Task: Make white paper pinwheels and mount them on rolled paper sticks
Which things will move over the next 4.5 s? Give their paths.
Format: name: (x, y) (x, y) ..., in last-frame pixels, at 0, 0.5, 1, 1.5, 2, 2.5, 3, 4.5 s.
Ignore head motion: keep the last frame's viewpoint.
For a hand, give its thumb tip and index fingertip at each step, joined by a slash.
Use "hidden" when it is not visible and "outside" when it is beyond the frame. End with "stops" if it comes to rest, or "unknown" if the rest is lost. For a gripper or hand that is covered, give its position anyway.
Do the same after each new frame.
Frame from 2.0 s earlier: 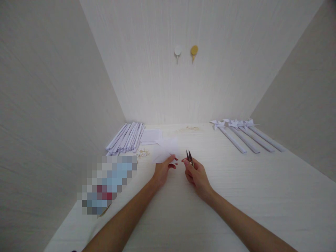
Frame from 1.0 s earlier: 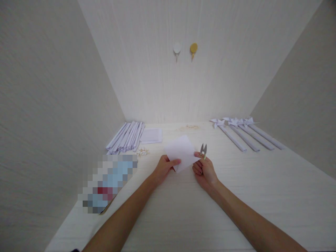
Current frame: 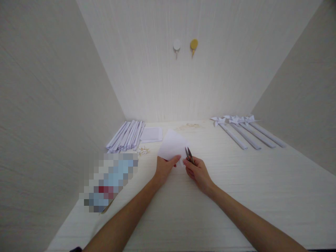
white paper square: (173, 146) (171, 145) (172, 146) (172, 145) (173, 145) (172, 148) (164, 147) (161, 149)
small thread snips: (190, 157) (191, 159) (192, 158) (191, 158) (191, 158) (191, 159) (187, 162) (181, 162)
left hand: (180, 155)/(176, 156) (178, 154)/(175, 156) (179, 155)/(176, 159) (180, 155)/(176, 160) (180, 156)/(176, 159) (181, 157)/(177, 160) (173, 150)/(172, 155) (172, 149)/(174, 151)
right hand: (182, 160)/(187, 165) (179, 163)/(182, 165) (180, 160)/(184, 163) (180, 160)/(186, 164) (180, 161)/(187, 166) (180, 162)/(187, 167) (186, 155)/(179, 162) (180, 162)/(177, 168)

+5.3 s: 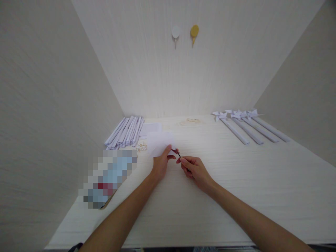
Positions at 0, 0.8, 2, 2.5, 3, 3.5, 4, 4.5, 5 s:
white paper square: (160, 144) (170, 144) (169, 145) (165, 145) (167, 145) (169, 146) (170, 146) (159, 143) (158, 143)
small thread snips: (182, 159) (189, 155) (189, 156) (188, 156) (189, 156) (190, 155) (190, 155) (186, 160) (181, 161)
left hand: (172, 146)/(174, 147) (177, 148)/(176, 152) (177, 150)/(175, 153) (176, 149)/(172, 155) (178, 150)/(175, 156) (179, 152)/(175, 154) (180, 152)/(176, 155) (171, 145)/(172, 150) (171, 145)/(172, 147)
right hand: (179, 159)/(177, 164) (179, 158)/(182, 162) (178, 159)/(182, 163) (178, 161)/(180, 162) (178, 159)/(181, 162) (180, 157)/(182, 162) (180, 157)/(184, 162) (183, 154)/(178, 160) (178, 159)/(176, 164)

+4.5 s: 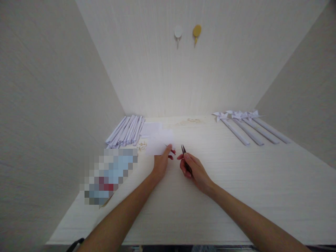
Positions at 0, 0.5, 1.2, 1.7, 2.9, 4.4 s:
white paper square: (160, 142) (159, 142) (160, 142) (160, 142) (169, 145) (174, 144)
small thread snips: (186, 159) (182, 160) (181, 159) (182, 159) (190, 154) (204, 147)
left hand: (172, 145)/(172, 149) (171, 144)/(173, 147) (173, 144)/(173, 147) (173, 145)/(174, 148) (179, 149)/(178, 154) (180, 150)/(176, 151)
right hand: (184, 153)/(178, 159) (178, 158)/(176, 163) (178, 159)/(177, 164) (179, 159)/(177, 165) (182, 154)/(185, 158) (198, 145)/(198, 152)

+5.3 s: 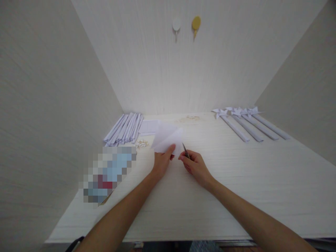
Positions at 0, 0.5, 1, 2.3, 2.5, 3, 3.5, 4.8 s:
white paper square: (167, 138) (168, 138) (169, 139) (171, 140) (171, 140) (171, 140) (171, 140) (160, 140)
small thread snips: (187, 153) (187, 153) (188, 152) (189, 151) (189, 150) (189, 151) (188, 151) (180, 156)
left hand: (174, 144)/(171, 151) (174, 144)/(172, 151) (176, 145)/(174, 152) (178, 147)/(174, 151) (179, 147)/(175, 152) (179, 148)/(175, 153) (179, 148)/(175, 153) (172, 143)/(171, 144)

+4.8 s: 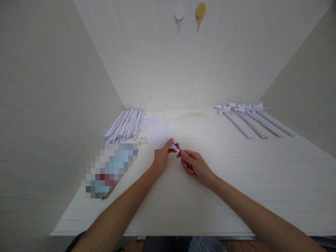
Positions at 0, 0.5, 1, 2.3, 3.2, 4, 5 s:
small thread snips: (182, 153) (183, 154) (183, 153) (181, 154) (188, 135) (177, 117) (179, 119)
right hand: (180, 152)/(178, 157) (180, 152)/(180, 158) (180, 151)/(180, 158) (179, 153)/(177, 157) (184, 137)/(187, 137) (176, 119)/(177, 120) (174, 115)/(179, 116)

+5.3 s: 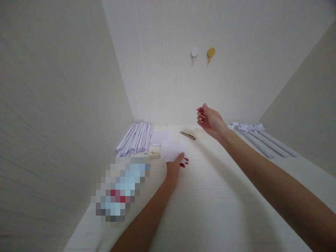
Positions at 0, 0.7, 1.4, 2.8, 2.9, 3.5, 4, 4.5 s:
white paper square: (173, 151) (181, 153) (186, 155) (185, 156) (184, 155) (184, 155) (187, 156) (189, 156)
left hand: (184, 153)/(183, 155) (191, 158)/(188, 160) (194, 161)/(193, 166) (195, 160)/(191, 161) (194, 160)/(190, 161) (194, 160)/(190, 161) (196, 162)/(192, 163) (197, 162)/(193, 165)
right hand: (201, 102)/(197, 112) (208, 156)/(206, 167) (198, 162)/(197, 170) (198, 163)/(198, 167) (195, 168)/(196, 169) (195, 170)/(196, 168) (194, 167)/(196, 172) (194, 167)/(197, 173)

